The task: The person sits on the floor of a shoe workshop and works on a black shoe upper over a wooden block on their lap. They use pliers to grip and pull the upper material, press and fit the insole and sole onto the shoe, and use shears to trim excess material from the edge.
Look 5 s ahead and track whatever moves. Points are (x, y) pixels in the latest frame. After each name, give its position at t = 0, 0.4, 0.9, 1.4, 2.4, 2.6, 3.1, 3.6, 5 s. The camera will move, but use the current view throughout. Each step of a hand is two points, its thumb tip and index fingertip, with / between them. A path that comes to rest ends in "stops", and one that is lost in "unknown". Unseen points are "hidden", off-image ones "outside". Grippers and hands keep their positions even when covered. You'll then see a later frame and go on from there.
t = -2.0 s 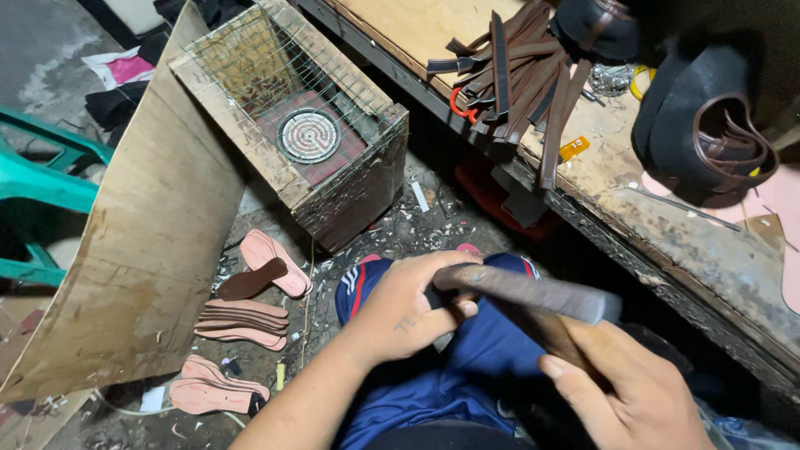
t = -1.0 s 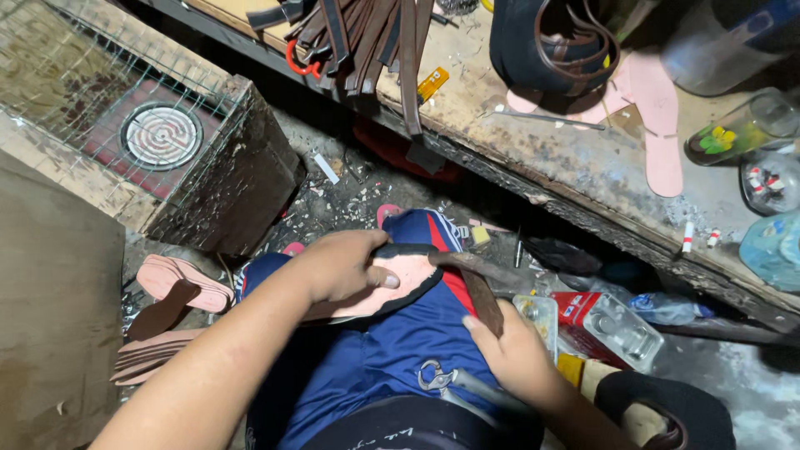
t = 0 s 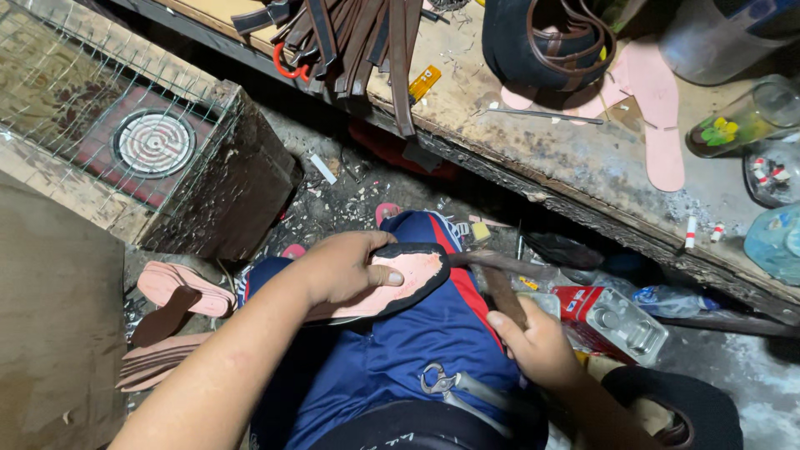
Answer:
black shoe upper on wooden last: (379, 285) (377, 285) (376, 282) (373, 290) (311, 304) (320, 301) (329, 282) (320, 286) (367, 339)
wooden-handled cobbler's hammer: (504, 296) (506, 288) (512, 271) (455, 286) (417, 311) (445, 284) (492, 245) (455, 265) (592, 200)
left hand: (399, 283)/(396, 249) (399, 283)/(393, 243) (399, 278)/(393, 242) (405, 282)/(389, 242) (318, 332)/(307, 280) (325, 327)/(312, 277) (401, 275)/(393, 244) (407, 269)/(393, 240) (345, 330)/(392, 301)
right hand: (496, 320)/(501, 323) (492, 309)/(497, 296) (501, 307)/(505, 300) (456, 314)/(481, 297) (453, 331)/(450, 280) (460, 307)/(463, 258) (498, 271)/(506, 223) (470, 285)/(468, 243) (421, 320)/(411, 277)

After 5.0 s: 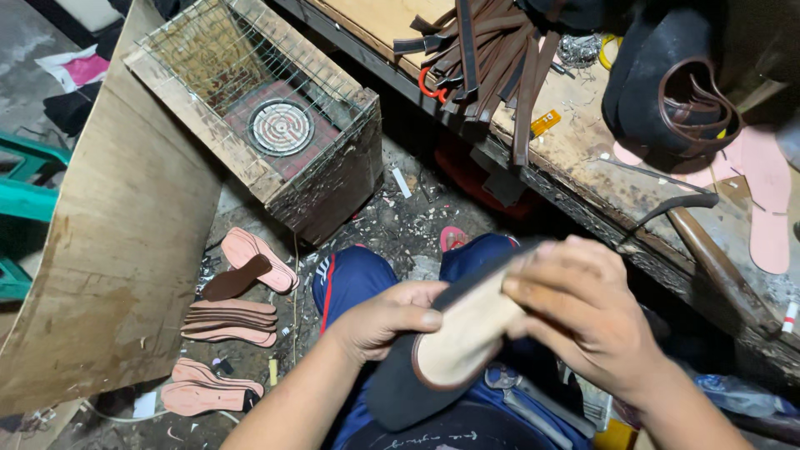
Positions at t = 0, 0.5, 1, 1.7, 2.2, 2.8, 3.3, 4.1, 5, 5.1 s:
black shoe upper on wooden last: (456, 331) (417, 250) (446, 321) (410, 323) (403, 320) (418, 333) (418, 338) (381, 297) (403, 316) (411, 322)
grey-handled pliers: (525, 396) (527, 409) (515, 408) (515, 408) (515, 408) (515, 408) (515, 408) hidden (471, 380) (478, 387)
left hand: (435, 319)/(476, 307) (387, 242)/(411, 226) (429, 328)/(449, 292) (404, 311)/(411, 243) (392, 270)/(387, 232) (399, 290)/(417, 248) (430, 314)/(421, 250) (394, 342)/(368, 243) (413, 352)/(392, 256) (422, 360)/(401, 264)
right hand: (516, 325)/(520, 281) (530, 421)/(532, 395) (488, 286)/(472, 246) (446, 271)/(424, 269) (425, 334)/(413, 323) (442, 275)/(431, 259) (437, 280)/(432, 267) (503, 367)/(520, 329) (480, 422)/(446, 387) (487, 433)/(452, 404)

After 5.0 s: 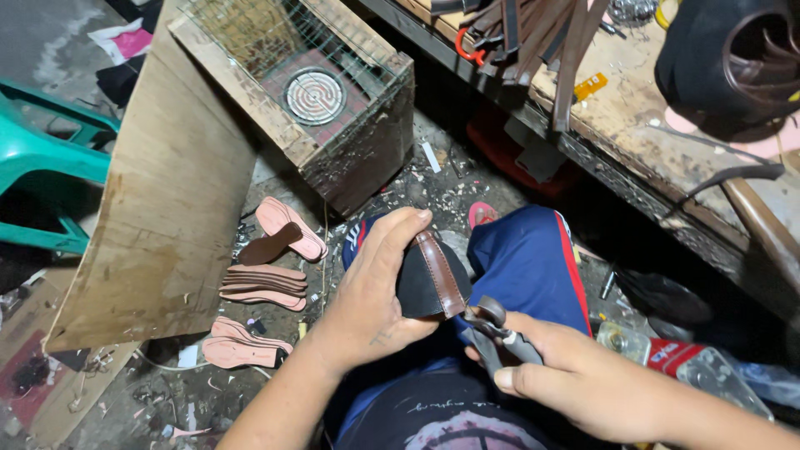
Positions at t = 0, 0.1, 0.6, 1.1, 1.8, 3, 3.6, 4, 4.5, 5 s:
black shoe upper on wooden last: (431, 275) (439, 280) (467, 317) (411, 208) (481, 264) (441, 265) (444, 263) (443, 264) (456, 260) (512, 258)
grey-handled pliers: (498, 337) (504, 344) (538, 370) (461, 240) (537, 300) (577, 334) (570, 332) (579, 331) (565, 342) (543, 367)
left hand: (440, 312)/(423, 214) (448, 319)/(432, 221) (468, 354)/(479, 261) (425, 236)/(392, 155) (518, 250)/(531, 225) (523, 294)/(540, 273) (525, 296)/(537, 276) (520, 298)/(537, 275) (525, 303)/(551, 257) (506, 281)/(545, 232)
right hand: (504, 382)/(471, 348) (510, 392)/(476, 364) (568, 419)/(571, 423) (452, 262)/(461, 242) (521, 287)/(517, 289) (552, 328)/(534, 321) (552, 335)/(530, 325) (549, 331)/(534, 327) (540, 347)/(525, 340) (531, 374)/(532, 339)

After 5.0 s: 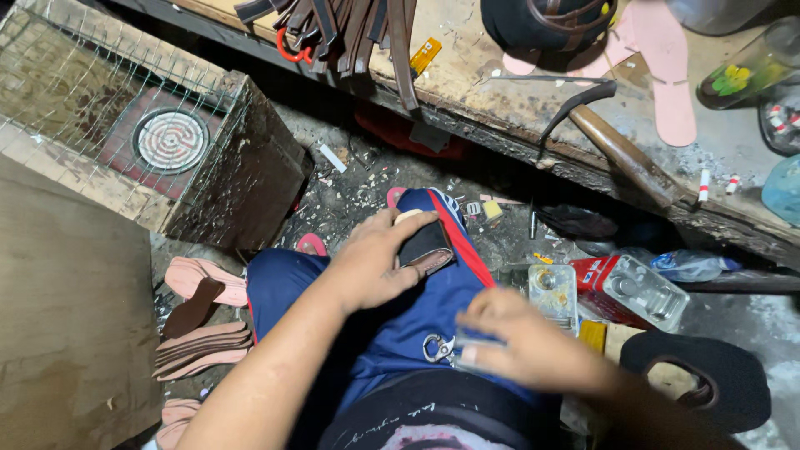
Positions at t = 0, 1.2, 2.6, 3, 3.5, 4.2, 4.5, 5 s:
black shoe upper on wooden last: (415, 247) (267, 244) (318, 253) (336, 244) (390, 253) (392, 265) (386, 263) (285, 263)
thin flat metal tool: (550, 79) (333, 246) (376, 275) (406, 252) (480, 293) (477, 228) (571, 109) (482, 196)
left hand: (417, 273)/(437, 211) (307, 253)/(195, 191) (342, 294)/(281, 215) (349, 268)/(346, 188) (441, 235)/(425, 216) (417, 225)/(425, 207) (422, 240)/(429, 211) (292, 243)/(273, 189)
right hand: (467, 353)/(461, 317) (404, 263)/(373, 241) (420, 280)/(405, 278) (441, 262)/(417, 230) (462, 242)/(453, 224) (481, 238)/(479, 211) (523, 94)/(505, 80) (420, 217)/(407, 208)

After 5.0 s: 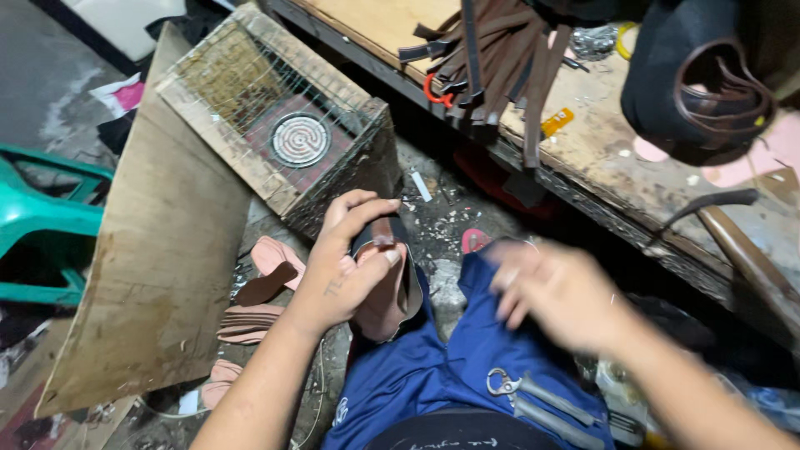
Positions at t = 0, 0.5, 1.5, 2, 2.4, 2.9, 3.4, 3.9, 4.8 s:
black shoe upper on wooden last: (385, 275) (370, 279) (382, 290) (382, 317) (373, 307) (400, 323) (394, 341) (383, 267) (424, 281)
grey-handled pliers: (538, 402) (538, 402) (538, 402) (538, 402) (520, 381) (438, 395) (453, 418) (424, 306) (560, 343)
thin flat metal tool: (591, 274) (454, 354) (614, 185) (632, 186) stops
left hand: (396, 259)/(395, 208) (388, 308)/(384, 257) (385, 324)/(367, 240) (399, 362)/(371, 274) (396, 339)/(354, 259) (429, 350)/(400, 276) (419, 369)/(397, 303) (402, 290)/(372, 229) (513, 287)/(517, 268)
right hand: (512, 268)/(499, 255) (432, 312)/(417, 318) (589, 180)/(592, 154) (564, 267)/(573, 261) (520, 404)/(517, 374) (466, 420)/(439, 359) (485, 434)/(459, 379) (430, 309)/(425, 300) (549, 320)/(514, 321)

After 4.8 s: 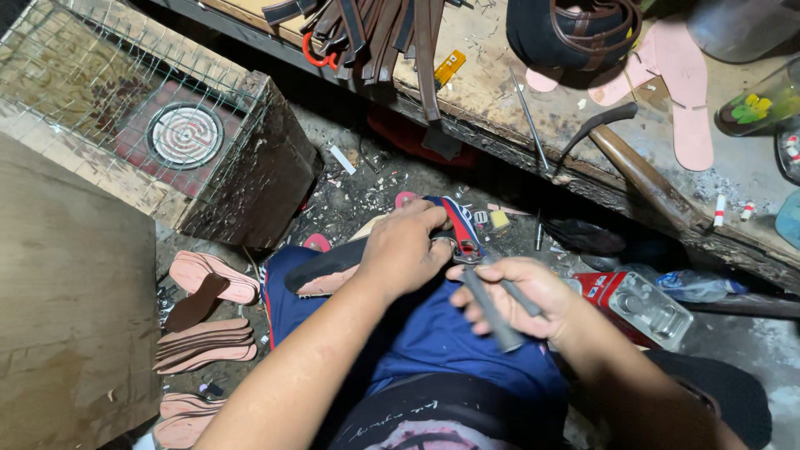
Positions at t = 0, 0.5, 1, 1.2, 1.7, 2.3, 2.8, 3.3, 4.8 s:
black shoe upper on wooden last: (356, 260) (359, 252) (391, 249) (391, 252) (390, 249) (408, 249) (413, 240) (399, 254) (361, 260)
grey-handled pliers: (490, 290) (452, 277) (459, 289) (444, 283) (414, 267) (427, 274) (425, 258) (430, 266) (345, 328)
left hand: (444, 245)/(444, 225) (443, 233)/(438, 216) (400, 267)/(399, 234) (402, 274)/(400, 239) (396, 254)/(389, 229) (412, 253)/(402, 221) (411, 254)/(397, 217) (415, 263)/(420, 200) (325, 317)/(318, 283)
right hand: (483, 267)/(453, 276) (439, 269)/(436, 276) (461, 315)/(459, 284) (448, 302)/(451, 265) (425, 277)/(434, 257) (449, 291)/(457, 277) (436, 284)/(447, 259) (439, 285)/(443, 263) (372, 314)/(381, 302)

